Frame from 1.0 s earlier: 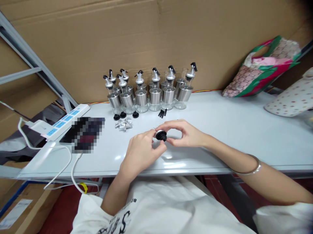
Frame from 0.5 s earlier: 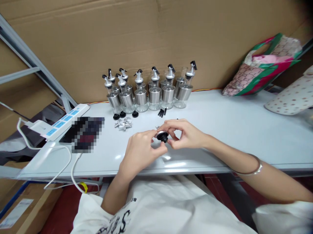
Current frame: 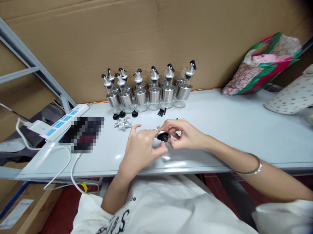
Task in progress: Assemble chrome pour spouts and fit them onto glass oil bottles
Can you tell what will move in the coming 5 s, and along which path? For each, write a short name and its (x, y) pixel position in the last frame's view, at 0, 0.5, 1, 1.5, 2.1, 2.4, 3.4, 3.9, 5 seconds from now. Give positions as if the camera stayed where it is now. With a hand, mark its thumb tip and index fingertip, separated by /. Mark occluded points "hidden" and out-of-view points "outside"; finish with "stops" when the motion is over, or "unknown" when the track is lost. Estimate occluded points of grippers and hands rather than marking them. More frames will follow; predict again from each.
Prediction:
chrome pour spout with black stopper: (163, 136) (164, 135) (164, 136) (164, 138) (161, 131) (161, 132) (147, 124) (149, 132) (143, 133)
black plastic spout lever: (165, 112) (165, 112) (165, 112) (165, 112) (165, 112) (165, 112) (165, 112) (158, 122) (154, 133)
black plastic spout lever: (162, 113) (162, 113) (162, 113) (162, 113) (162, 113) (162, 113) (162, 113) (161, 122) (159, 125)
left hand: (160, 142)/(160, 139) (161, 141)/(160, 139) (162, 142)/(161, 138) (162, 143)/(162, 140) (160, 138)/(160, 134) (159, 137)/(162, 130) (151, 133)/(156, 124) (145, 139)/(154, 134) (145, 136)/(147, 131)
right hand: (171, 141)/(163, 136) (170, 141)/(166, 135) (170, 141)/(164, 135) (170, 144)/(169, 139) (164, 138)/(161, 130) (162, 137)/(168, 132) (167, 114)/(165, 115) (164, 123)/(164, 124) (160, 133)/(159, 133)

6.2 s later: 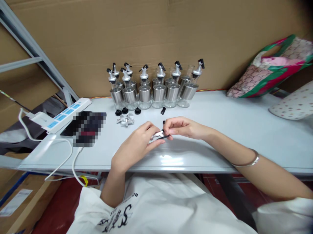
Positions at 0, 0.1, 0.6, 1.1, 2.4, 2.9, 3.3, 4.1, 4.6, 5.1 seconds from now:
left hand: (164, 141)/(162, 136) (165, 143)/(162, 136) (165, 144)/(164, 136) (166, 146)/(163, 137) (165, 145)/(159, 136) (167, 145)/(155, 139) (168, 143)/(155, 140) (166, 145)/(155, 141) stops
right hand: (168, 133)/(167, 135) (169, 133)/(168, 134) (170, 131)/(170, 133) (170, 130)/(169, 132) (162, 133)/(161, 127) (163, 135)/(164, 132) (163, 136)/(164, 134) (162, 136)/(162, 134) stops

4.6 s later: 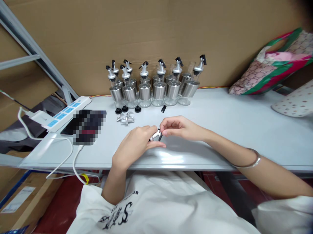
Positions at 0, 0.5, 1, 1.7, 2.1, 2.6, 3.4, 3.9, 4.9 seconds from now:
left hand: (167, 146)/(157, 139) (168, 145)/(154, 138) (168, 146)/(155, 139) (170, 142)/(154, 136) (169, 142)/(155, 136) (170, 145)/(157, 138) (175, 149)/(158, 140) (172, 144)/(157, 136) (170, 143)/(156, 136)
right hand: (162, 134)/(162, 133) (163, 134)/(162, 132) (163, 135)/(162, 133) (164, 130)/(163, 130) (164, 133)/(163, 131) (164, 134)/(163, 133) (167, 135)/(164, 135) (166, 131)/(162, 125) (165, 133)/(165, 126)

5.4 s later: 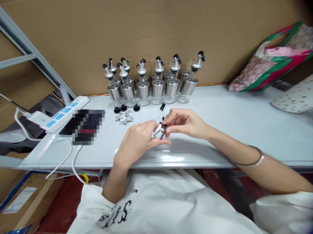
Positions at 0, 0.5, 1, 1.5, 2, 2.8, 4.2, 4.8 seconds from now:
chrome pour spout with black stopper: (157, 131) (158, 132) (157, 133) (157, 135) (158, 136) (159, 135) (156, 136) (158, 139)
black plastic spout lever: (163, 133) (163, 133) (163, 134) (161, 135) (164, 137) (165, 136) (163, 135) (165, 140)
left hand: (172, 140)/(154, 135) (171, 142)/(155, 135) (167, 140)/(155, 136) (164, 135)/(156, 136) (175, 146)/(158, 139) (175, 145)/(158, 139) (161, 137)/(156, 139) (175, 146)/(160, 142)
right hand: (167, 132)/(168, 127) (165, 132)/(166, 126) (165, 132)/(167, 128) (165, 134)/(165, 131) (169, 135)/(168, 133) (168, 132)/(168, 131) (164, 130)/(163, 129) (166, 135)/(166, 131)

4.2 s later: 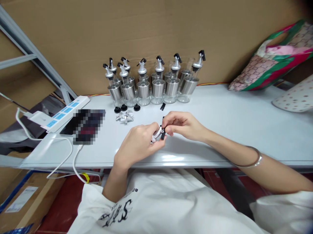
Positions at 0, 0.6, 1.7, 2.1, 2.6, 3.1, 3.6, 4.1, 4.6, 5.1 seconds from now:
left hand: (161, 137)/(156, 138) (176, 145)/(160, 142) (173, 142)/(158, 141) (166, 137)/(158, 138) (172, 142)/(159, 142) (176, 145)/(158, 141) (178, 148)/(159, 142) (166, 141)/(159, 145) (163, 140)/(160, 144) (174, 143)/(159, 142)
right hand: (165, 130)/(164, 128) (166, 134)/(167, 131) (169, 136)/(169, 132) (167, 134)/(167, 132) (170, 137)/(169, 135) (171, 137)/(171, 135) (169, 136)/(170, 133) (169, 139)/(170, 137) (168, 138)/(170, 138) (170, 135)/(170, 133)

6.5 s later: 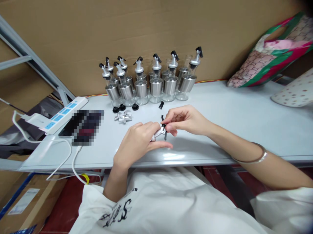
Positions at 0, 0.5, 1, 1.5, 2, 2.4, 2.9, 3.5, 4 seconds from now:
chrome pour spout with black stopper: (158, 133) (157, 131) (158, 131) (158, 131) (160, 131) (158, 130) (159, 131) (161, 131) (188, 82)
black plastic spout lever: (165, 135) (163, 132) (163, 132) (162, 131) (162, 133) (167, 132) (168, 129) (169, 130) (197, 76)
left hand: (175, 148)/(157, 136) (172, 144)/(155, 135) (173, 144)/(154, 134) (175, 143)/(157, 133) (166, 134)/(161, 132) (168, 138)/(156, 124) (159, 133)/(157, 128) (157, 133)/(159, 129) (160, 135)/(159, 122)
right hand: (165, 130)/(166, 126) (166, 131)/(163, 125) (164, 131)/(164, 126) (164, 131)/(162, 123) (169, 135)/(164, 125) (171, 128)/(166, 123) (167, 135)/(163, 128) (171, 128)/(166, 124) (192, 65)/(188, 77)

